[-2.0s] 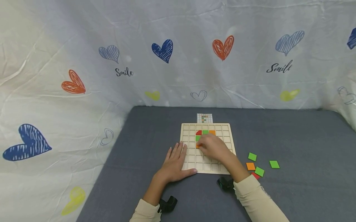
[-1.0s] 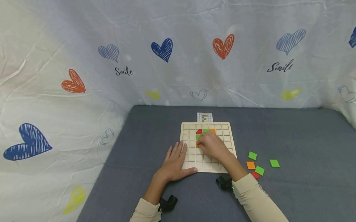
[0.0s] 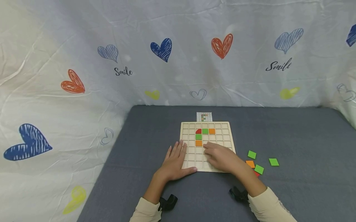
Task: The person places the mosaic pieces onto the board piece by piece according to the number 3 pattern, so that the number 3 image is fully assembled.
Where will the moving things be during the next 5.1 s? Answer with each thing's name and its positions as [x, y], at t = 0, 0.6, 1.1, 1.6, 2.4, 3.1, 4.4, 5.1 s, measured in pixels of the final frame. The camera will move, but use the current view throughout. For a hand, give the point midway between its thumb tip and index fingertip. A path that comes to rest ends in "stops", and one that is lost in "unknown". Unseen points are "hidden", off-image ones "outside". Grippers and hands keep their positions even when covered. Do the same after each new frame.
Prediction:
green square tile: [274, 162] [274, 162] [273, 161] [272, 161] [268, 159] [259, 156] [236, 149] [227, 146]
right hand: [205, 156] [229, 163] [264, 160] [267, 161] [264, 160] [254, 157] [232, 150] [224, 146]

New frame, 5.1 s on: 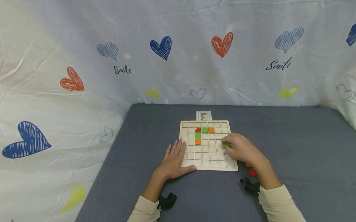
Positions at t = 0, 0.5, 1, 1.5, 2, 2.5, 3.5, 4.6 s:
green square tile: [226, 145] [215, 143] [207, 143] stops
green square tile: [258, 168] [258, 168] [258, 168] [258, 168] [258, 168] [258, 168] [260, 165] [253, 163]
red quarter-circle tile: [253, 173] [253, 173] [253, 173] [253, 173] [253, 173] [253, 171] [255, 167] [245, 165]
right hand: [223, 145] [211, 144] [204, 144] [203, 143] [203, 147] [216, 157] [252, 166] [250, 164]

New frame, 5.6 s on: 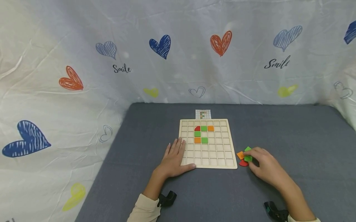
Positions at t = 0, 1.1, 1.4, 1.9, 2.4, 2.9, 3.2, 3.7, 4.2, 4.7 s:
green square tile: [248, 158] [225, 152] [218, 150] [207, 149] [198, 148] stops
right hand: [245, 159] [220, 152] [215, 152] [204, 150] [196, 149] [196, 149] [196, 149] [199, 156] [216, 164] [240, 167]

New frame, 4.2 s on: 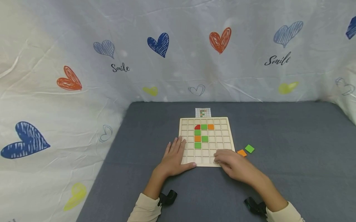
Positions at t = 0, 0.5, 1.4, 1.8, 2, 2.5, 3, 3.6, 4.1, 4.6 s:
red quarter-circle tile: hidden hidden [242, 163] [239, 161] [237, 160] [229, 157] [219, 155] [206, 154] [200, 154] [198, 152]
right hand: [216, 163] [241, 166] [241, 164] [238, 163] [235, 162] [228, 158] [219, 156] [205, 155] [200, 155] [197, 154]

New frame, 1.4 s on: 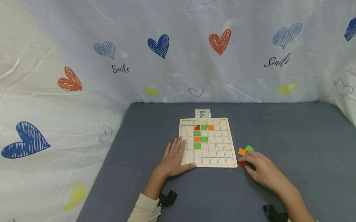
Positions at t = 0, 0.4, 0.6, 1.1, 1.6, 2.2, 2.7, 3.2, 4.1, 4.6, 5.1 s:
red quarter-circle tile: [242, 163] [239, 161] [237, 161] [229, 157] [219, 156] [206, 154] [200, 154] stops
right hand: [241, 165] [237, 163] [235, 162] [228, 159] [218, 157] [205, 156] [199, 155] [197, 155] [197, 154] [203, 159] [230, 154]

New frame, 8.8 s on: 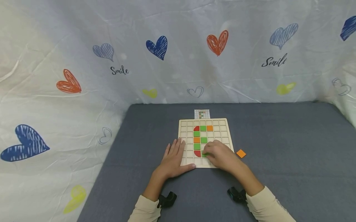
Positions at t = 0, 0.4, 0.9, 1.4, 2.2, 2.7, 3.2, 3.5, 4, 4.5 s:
orange square tile: [241, 154] [241, 154] [241, 153] [242, 152] [230, 147] [222, 149] [215, 153] [213, 153] stops
right hand: [204, 156] [207, 157] [221, 150] [239, 153] [227, 147] [219, 150] [212, 153] [210, 154] stops

